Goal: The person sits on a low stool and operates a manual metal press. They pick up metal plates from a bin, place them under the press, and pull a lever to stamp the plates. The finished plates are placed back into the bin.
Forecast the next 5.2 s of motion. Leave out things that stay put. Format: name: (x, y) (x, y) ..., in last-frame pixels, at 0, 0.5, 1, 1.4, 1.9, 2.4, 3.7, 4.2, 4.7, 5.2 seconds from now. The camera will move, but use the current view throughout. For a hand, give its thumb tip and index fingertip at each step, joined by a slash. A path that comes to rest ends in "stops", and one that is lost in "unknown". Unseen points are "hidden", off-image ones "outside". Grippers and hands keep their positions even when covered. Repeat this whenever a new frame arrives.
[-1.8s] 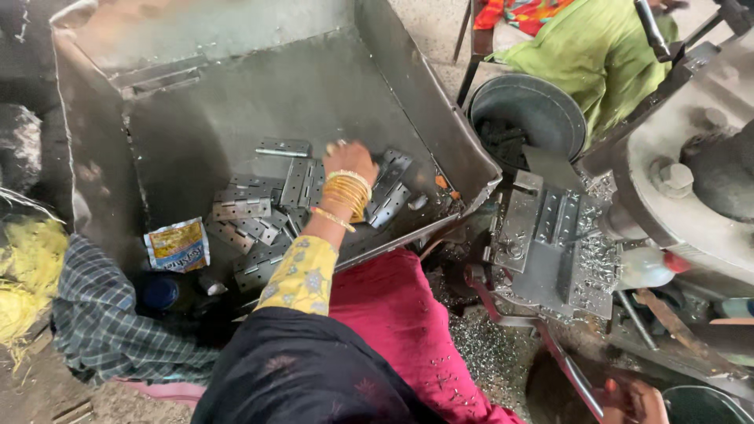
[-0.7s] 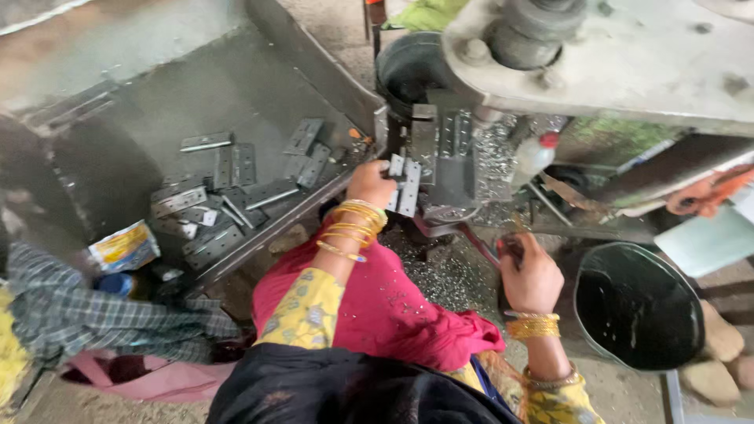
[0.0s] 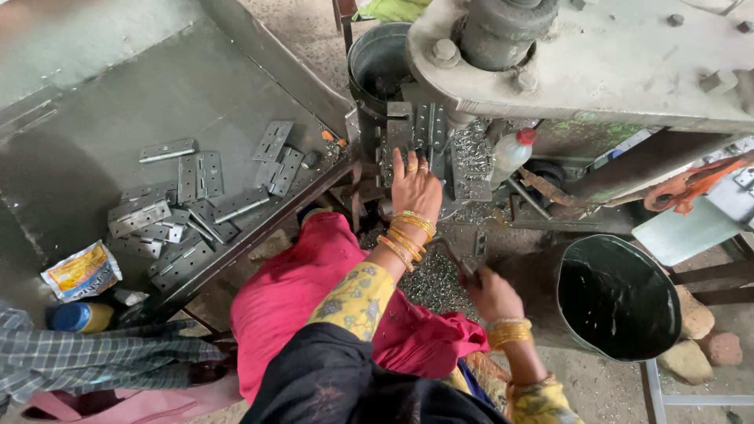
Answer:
bent metal press lever with red handle: (457, 261) (455, 275) (457, 279) (456, 284) (467, 260) (463, 254) (455, 275) (451, 271) (489, 264) (489, 274)
perforated steel hinge plate: (432, 167) (430, 159) (433, 150) (432, 142) hidden hidden hidden hidden hidden hidden
perforated steel hinge plate: (471, 187) (471, 187) (471, 187) (471, 187) (464, 193) (441, 194) (429, 141) (428, 129) (435, 134) (435, 134)
perforated steel hinge plate: (242, 205) (242, 205) (242, 205) (242, 205) (242, 205) (242, 205) (242, 205) (242, 205) (252, 200) (397, 211)
left hand: (429, 185)/(424, 184) (426, 185)/(424, 181) (425, 181)/(425, 171) (421, 174)/(422, 170) (447, 206)/(446, 185) (424, 214)/(425, 205) (425, 178)/(423, 167) (437, 174)/(432, 161) (253, 201)/(257, 185) (402, 224)/(404, 198)
right hand: (466, 284)/(473, 279) (458, 286)/(461, 287) (453, 294)/(464, 299) (448, 297)/(457, 302) (487, 256)/(497, 245) (472, 272)/(487, 259) (457, 291)/(464, 288) (454, 290)/(461, 287) (514, 243)/(517, 243) (418, 256)/(430, 222)

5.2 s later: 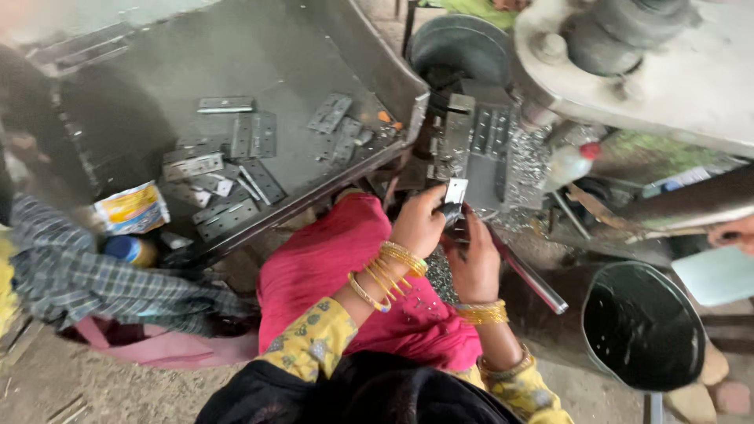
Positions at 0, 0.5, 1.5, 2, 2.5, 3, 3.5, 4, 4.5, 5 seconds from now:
bent metal press lever with red handle: (524, 273) (508, 266) (486, 257) (476, 268) (484, 272) (485, 259) (511, 266) (494, 241) (489, 254) (485, 264)
perforated steel hinge plate: (490, 132) (490, 132) (490, 132) (488, 102) (498, 96) hidden hidden hidden hidden hidden
perforated steel hinge plate: (454, 196) (491, 177) (490, 149) (487, 143) (498, 131) (503, 111) hidden hidden hidden hidden
perforated steel hinge plate: hidden (517, 195) (528, 185) (528, 185) (528, 185) (528, 185) (533, 190) (483, 162) (485, 147) (486, 145)
left hand: (438, 209)/(445, 182) (469, 183)/(470, 167) (474, 177)/(469, 173) (467, 182)/(467, 178) (472, 169)/(471, 162) (474, 156)/(476, 144) (502, 174)/(504, 164) (468, 189)/(465, 186) (467, 181)/(465, 178) (466, 177)/(466, 176)
right hand: (451, 244)/(470, 211) (512, 222)/(542, 188) (488, 288)/(498, 295) (476, 286)/(484, 290) (475, 285)/(482, 290) (480, 280)/(490, 282) (533, 256)/(539, 251) (505, 262)/(518, 255) (492, 279)/(501, 282) (484, 281)/(491, 285)

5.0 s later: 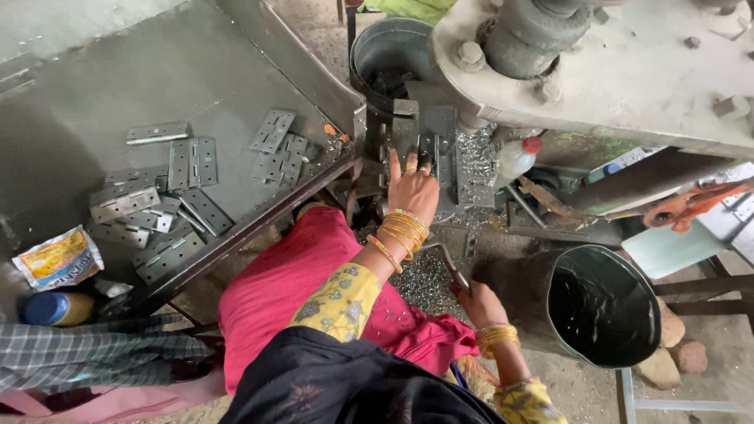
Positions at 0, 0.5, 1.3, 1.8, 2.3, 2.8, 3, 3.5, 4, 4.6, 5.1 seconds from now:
bent metal press lever with red handle: (455, 271) (451, 277) (460, 255) (473, 258) (474, 252) (461, 256) (463, 256) (457, 268) (453, 267) (452, 282) (452, 274)
perforated steel hinge plate: (436, 157) (436, 142) (436, 126) (438, 135) (438, 135) (438, 135) (438, 135) (438, 135) (437, 119) hidden hidden
perforated steel hinge plate: (272, 131) (272, 131) (272, 131) (267, 128) (288, 117) (424, 178) (435, 179) (436, 173) (435, 159) (436, 148) (438, 130)
left hand: (424, 189)/(425, 187) (429, 175)/(427, 175) (429, 169)/(431, 158) (328, 147)/(316, 139) (289, 132)/(291, 126) (423, 198)/(419, 192) (434, 206)/(429, 200) (433, 199)/(427, 194) (430, 188)/(424, 180) (427, 181)/(423, 169) (428, 171)/(428, 159)
right hand: (455, 287)/(464, 290) (448, 289)/(456, 292) (466, 278)/(474, 277) (492, 278)/(503, 264) (487, 263)/(502, 256) (465, 273)/(482, 260) (464, 272)/(482, 263) (461, 287)/(473, 291) (456, 293)/(459, 293) (444, 296)/(453, 297) (446, 296)/(458, 301)

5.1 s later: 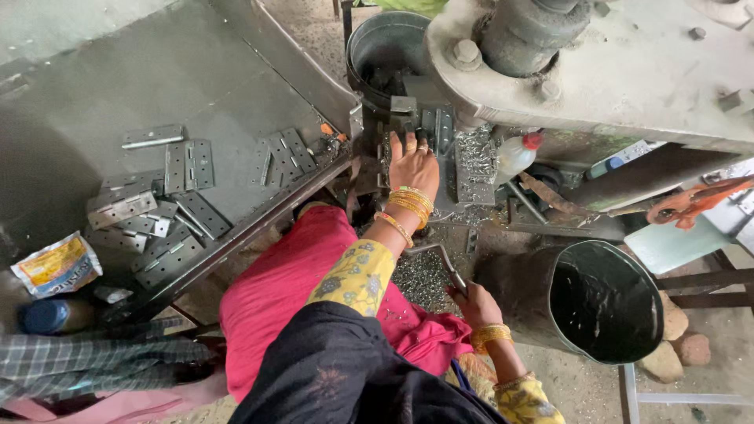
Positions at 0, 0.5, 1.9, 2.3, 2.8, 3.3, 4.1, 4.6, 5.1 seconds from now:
bent metal press lever with red handle: (454, 272) (466, 260) (456, 269) (453, 271) (457, 272) (452, 269) (471, 255) (470, 247) (466, 257)
perforated steel hinge plate: (475, 192) (476, 190) (437, 162) (436, 153) (439, 138) (439, 123) (437, 131) stops
perforated steel hinge plate: (293, 153) (293, 153) (293, 153) (293, 153) (293, 153) (293, 153) (306, 140) (287, 155) (440, 184)
perforated steel hinge plate: hidden hidden hidden hidden hidden hidden hidden (288, 162) (475, 191)
left hand: (427, 169)/(427, 157) (463, 181)/(466, 168) (429, 193)/(427, 189) (433, 175)/(428, 170) (430, 177)/(426, 166) (435, 167)/(432, 158) (303, 149)/(290, 136) (285, 161)/(274, 146) (441, 211)/(439, 197)
right hand: (448, 295)/(459, 299) (483, 263)/(488, 254) (447, 286)/(456, 290) (451, 287)/(460, 288) (446, 289)/(455, 293) (448, 292)/(455, 293) (493, 249)/(503, 245) (490, 253)/(498, 248) (488, 261)/(495, 252)

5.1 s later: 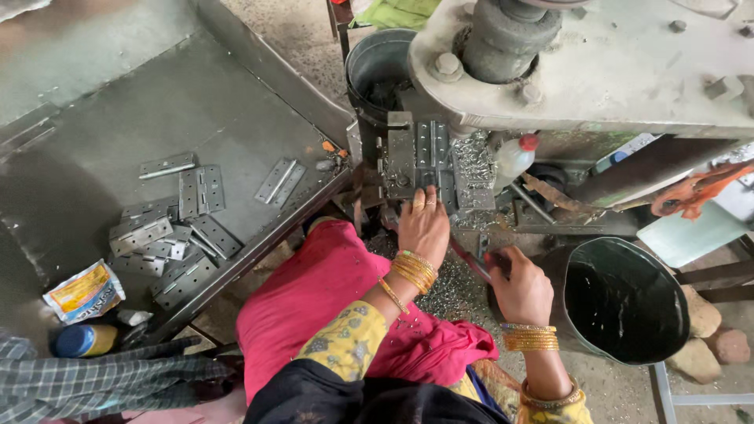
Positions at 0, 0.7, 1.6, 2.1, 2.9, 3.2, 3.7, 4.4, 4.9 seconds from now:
bent metal press lever with red handle: (471, 260) (465, 262) (465, 268) (464, 262) (478, 256) (477, 255) (467, 271) (469, 280) (464, 280)
perforated steel hinge plate: (432, 144) (432, 144) (428, 119) hidden hidden hidden hidden hidden hidden
perforated steel hinge plate: (435, 190) (432, 173) (429, 151) (429, 131) hidden hidden hidden hidden hidden
perforated steel hinge plate: (475, 197) (475, 197) (475, 197) (475, 197) (470, 205) (434, 179) (433, 176) (437, 161) (432, 150)
left hand: (443, 216)/(441, 203) (428, 201)/(423, 194) (422, 185)/(420, 181) (423, 171)/(423, 162) (448, 211)/(452, 194) (442, 189)/(439, 184) (431, 195)/(428, 194) (430, 195)/(427, 193) (425, 195)/(423, 190)
right hand: (493, 264)/(499, 254) (477, 285)/(487, 287) (471, 293)/(481, 294) (470, 289)/(481, 291) (490, 269)/(506, 256) (491, 276)/(503, 258) (471, 295)/(478, 290) (463, 299)/(473, 303) (456, 300)/(468, 304)

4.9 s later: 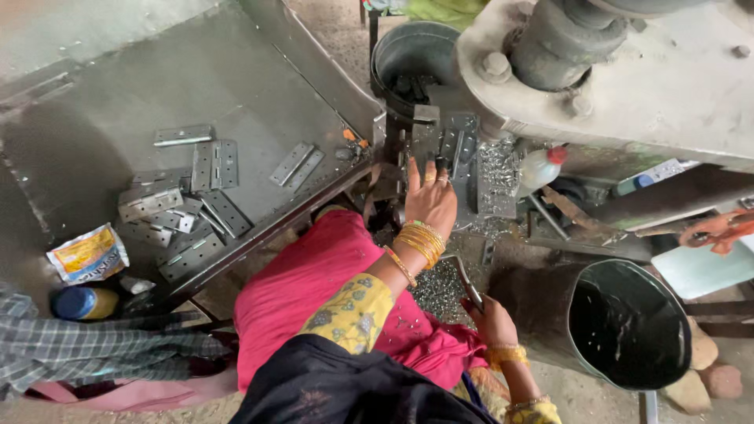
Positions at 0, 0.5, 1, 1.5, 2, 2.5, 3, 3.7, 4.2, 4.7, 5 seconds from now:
bent metal press lever with red handle: (468, 284) (473, 284) (487, 258) (482, 248) (482, 270) (469, 264) (470, 272) (466, 283) (469, 285) (487, 272) (478, 268)
perforated steel hinge plate: (457, 150) (466, 136) (454, 133) (454, 133) (454, 133) (454, 133) (458, 116) hidden hidden hidden hidden
perforated steel hinge plate: (297, 166) (297, 166) (290, 157) (310, 147) (458, 198) (455, 158) (453, 161) (452, 147) (455, 138) hidden hidden
perforated steel hinge plate: hidden hidden hidden hidden (502, 201) (502, 201) (502, 201) (502, 201) (502, 201) (512, 210) (462, 192)
left hand: (441, 195)/(439, 189) (452, 179)/(450, 167) (301, 177)/(280, 158) (310, 163)/(297, 148) (454, 224)/(449, 212) (444, 196)/(441, 186) (442, 193)/(440, 185) (444, 182)/(443, 175) (447, 178)/(444, 172) (484, 187)/(489, 171) (443, 214)/(441, 204)
right hand: (457, 304)/(468, 308) (463, 299)/(473, 301) (509, 267)/(523, 253) (501, 258)/(518, 262) (486, 281)/(503, 270) (469, 292)/(482, 298) (472, 289)/(483, 294) (459, 295)/(472, 303) (460, 302)/(474, 302) (505, 259)/(514, 254) (500, 277)/(507, 265)

